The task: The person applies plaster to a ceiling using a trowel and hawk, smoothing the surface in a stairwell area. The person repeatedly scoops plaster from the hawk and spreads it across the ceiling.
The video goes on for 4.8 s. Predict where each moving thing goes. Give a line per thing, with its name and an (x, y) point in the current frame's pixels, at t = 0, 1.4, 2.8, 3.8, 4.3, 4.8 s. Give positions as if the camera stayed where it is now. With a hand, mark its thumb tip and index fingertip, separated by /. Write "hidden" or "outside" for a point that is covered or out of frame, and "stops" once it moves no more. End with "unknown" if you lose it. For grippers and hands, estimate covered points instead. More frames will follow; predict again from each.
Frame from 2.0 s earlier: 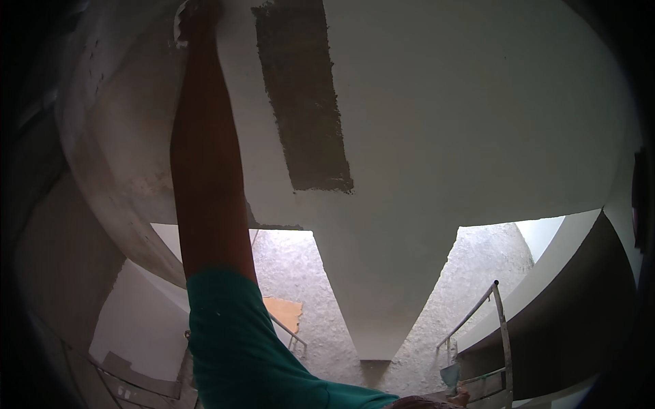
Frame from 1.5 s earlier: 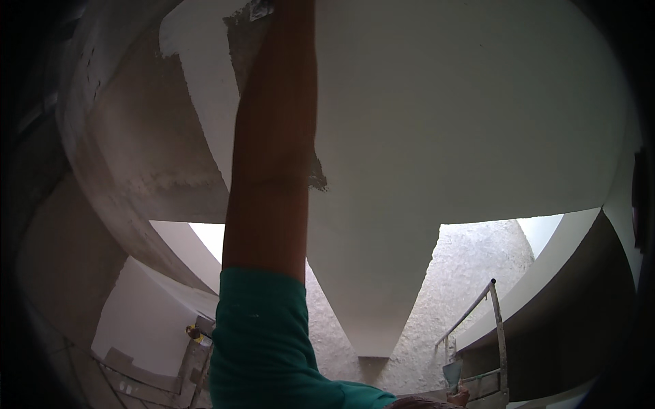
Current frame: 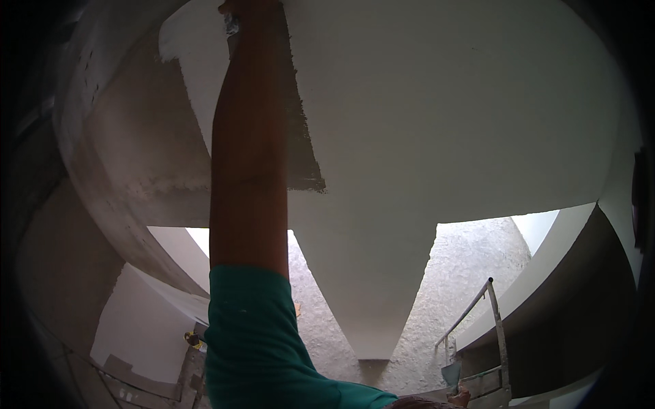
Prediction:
plastering trowel with wooden handle: (233, 21) (334, 333) (232, 6) (188, 16) (248, 17) (266, 11)
wide metal putty knife: (451, 375) (373, 324) (446, 378) (443, 368) (473, 362) (472, 353)
left hand: outside (329, 339)/(338, 322) (225, 9)/outside (201, 13)/(188, 12) outside (214, 3)/outside
right hand: (450, 393)/(454, 389) (383, 348)/(393, 321) (442, 395)/(443, 393) (441, 385)/(442, 385) (473, 378)/(473, 377) (473, 368)/(473, 367)

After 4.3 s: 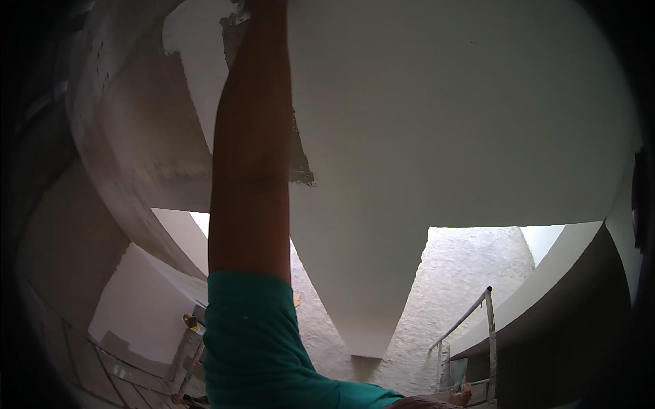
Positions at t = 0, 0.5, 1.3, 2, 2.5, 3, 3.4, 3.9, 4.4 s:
plastering trowel with wooden handle: (245, 9) (262, 3) outside (325, 359) (286, 364) (247, 388) outside (271, 403) (279, 397)
wide metal putty knife: (457, 372) (457, 363) (464, 369) (427, 333) (335, 348) (318, 338) (353, 358) (354, 360) (365, 359)
left hand: outside outside outside (323, 366)/(312, 357) (302, 377)/(288, 364) (272, 367)/(269, 359) (273, 359)/(272, 354) (287, 344)/(286, 343) (279, 406)/(278, 405)
right hand: (455, 389)/(455, 388) (456, 379)/(456, 377) (460, 385)/(463, 381) (433, 353)/(433, 340) (354, 361)/(349, 343) (325, 355)/(330, 344) (356, 374)/(361, 366) (356, 375)/(361, 362) (367, 374)/(369, 374)

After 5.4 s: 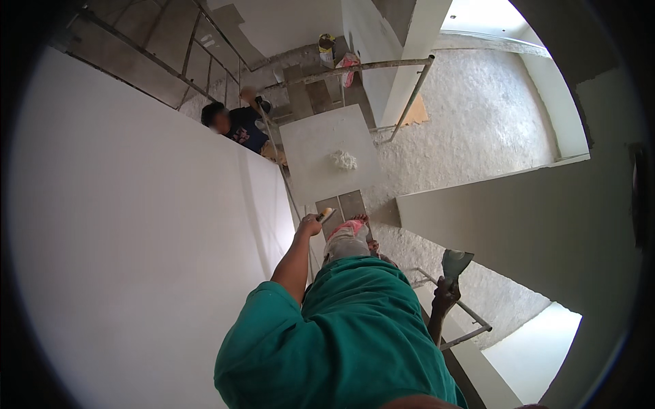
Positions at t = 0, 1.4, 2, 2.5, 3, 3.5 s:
plastering trowel with wooden handle: (324, 216) (390, 128) (392, 150) (360, 195) (354, 195) hidden
wide metal putty knife: (454, 267) (453, 212) (440, 242) (421, 266) (422, 259) (424, 286)
left hand: (318, 222)/(322, 215) (388, 140)/(392, 123) (384, 150)/(385, 147) (364, 197)/(361, 198) (356, 201)/(354, 198) unknown
right hand: (442, 278)/(446, 275) (444, 233)/(455, 219) (433, 259)/(439, 261) (409, 277)/(415, 280) (406, 264)/(412, 268) (408, 287)/(408, 289)

